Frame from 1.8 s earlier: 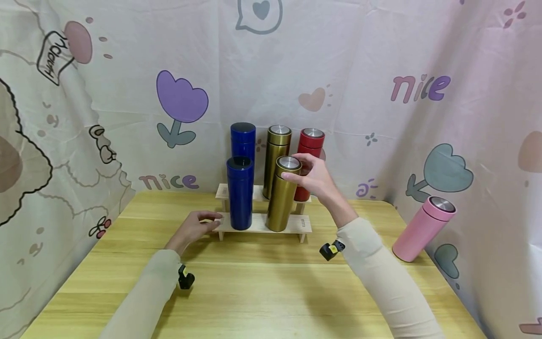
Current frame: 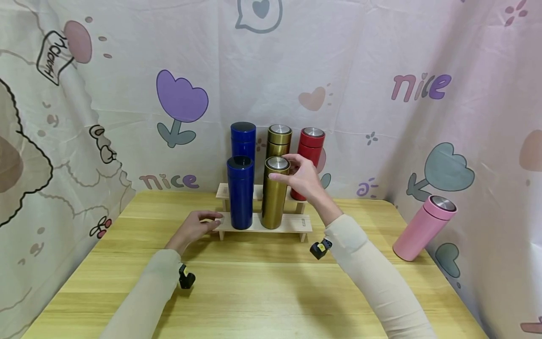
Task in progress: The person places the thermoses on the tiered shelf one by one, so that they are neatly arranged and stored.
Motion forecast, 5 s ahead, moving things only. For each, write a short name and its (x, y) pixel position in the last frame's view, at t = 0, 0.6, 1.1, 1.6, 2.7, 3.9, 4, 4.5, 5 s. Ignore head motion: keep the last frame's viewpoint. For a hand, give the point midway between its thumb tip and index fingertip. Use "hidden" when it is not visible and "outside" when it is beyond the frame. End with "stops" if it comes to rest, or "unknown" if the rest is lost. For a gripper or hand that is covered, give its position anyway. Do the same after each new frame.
right hand: (271, 166) (271, 166) (270, 165) (270, 166) (279, 167) (334, 167) (338, 168) (362, 172) (387, 177)

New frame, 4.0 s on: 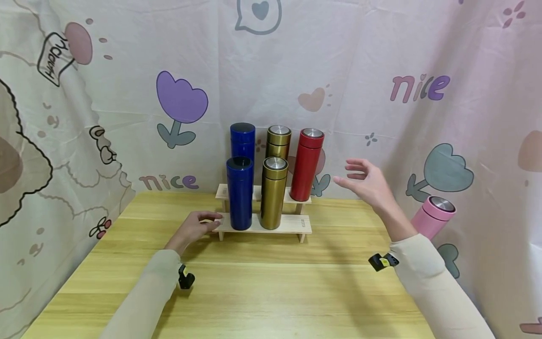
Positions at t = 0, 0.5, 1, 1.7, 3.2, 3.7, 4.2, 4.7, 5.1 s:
right hand: (337, 168) (361, 173) (386, 178) (417, 185) (439, 219) (430, 225) (426, 228) (423, 228) (420, 226)

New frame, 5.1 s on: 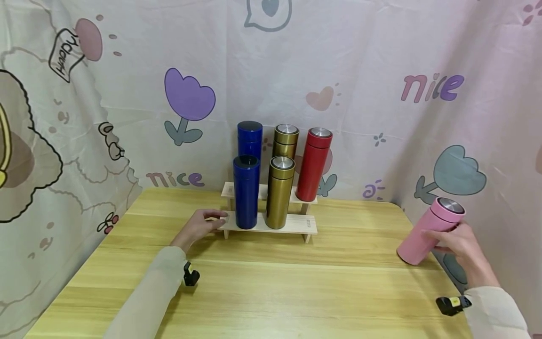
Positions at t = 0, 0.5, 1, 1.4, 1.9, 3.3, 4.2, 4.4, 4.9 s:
pink thermos: (429, 231) (412, 221) (401, 214) (393, 210) (386, 208) (357, 201) (330, 196) (326, 196) (318, 197)
right hand: (430, 230) (412, 219) (400, 210) (393, 206) (387, 202) (355, 196) (328, 190) (323, 190) (315, 189)

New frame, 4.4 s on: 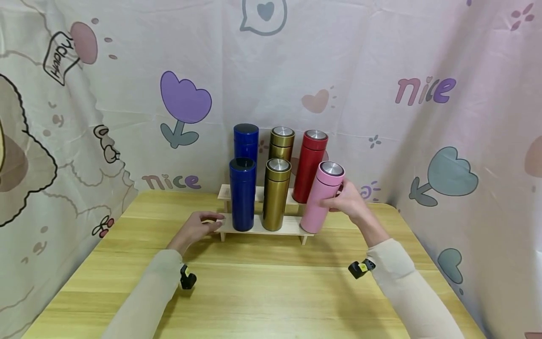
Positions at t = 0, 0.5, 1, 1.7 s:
pink thermos: (322, 198) (314, 198) (310, 199) (307, 198)
right hand: (319, 191) (311, 191) (307, 192) (306, 193)

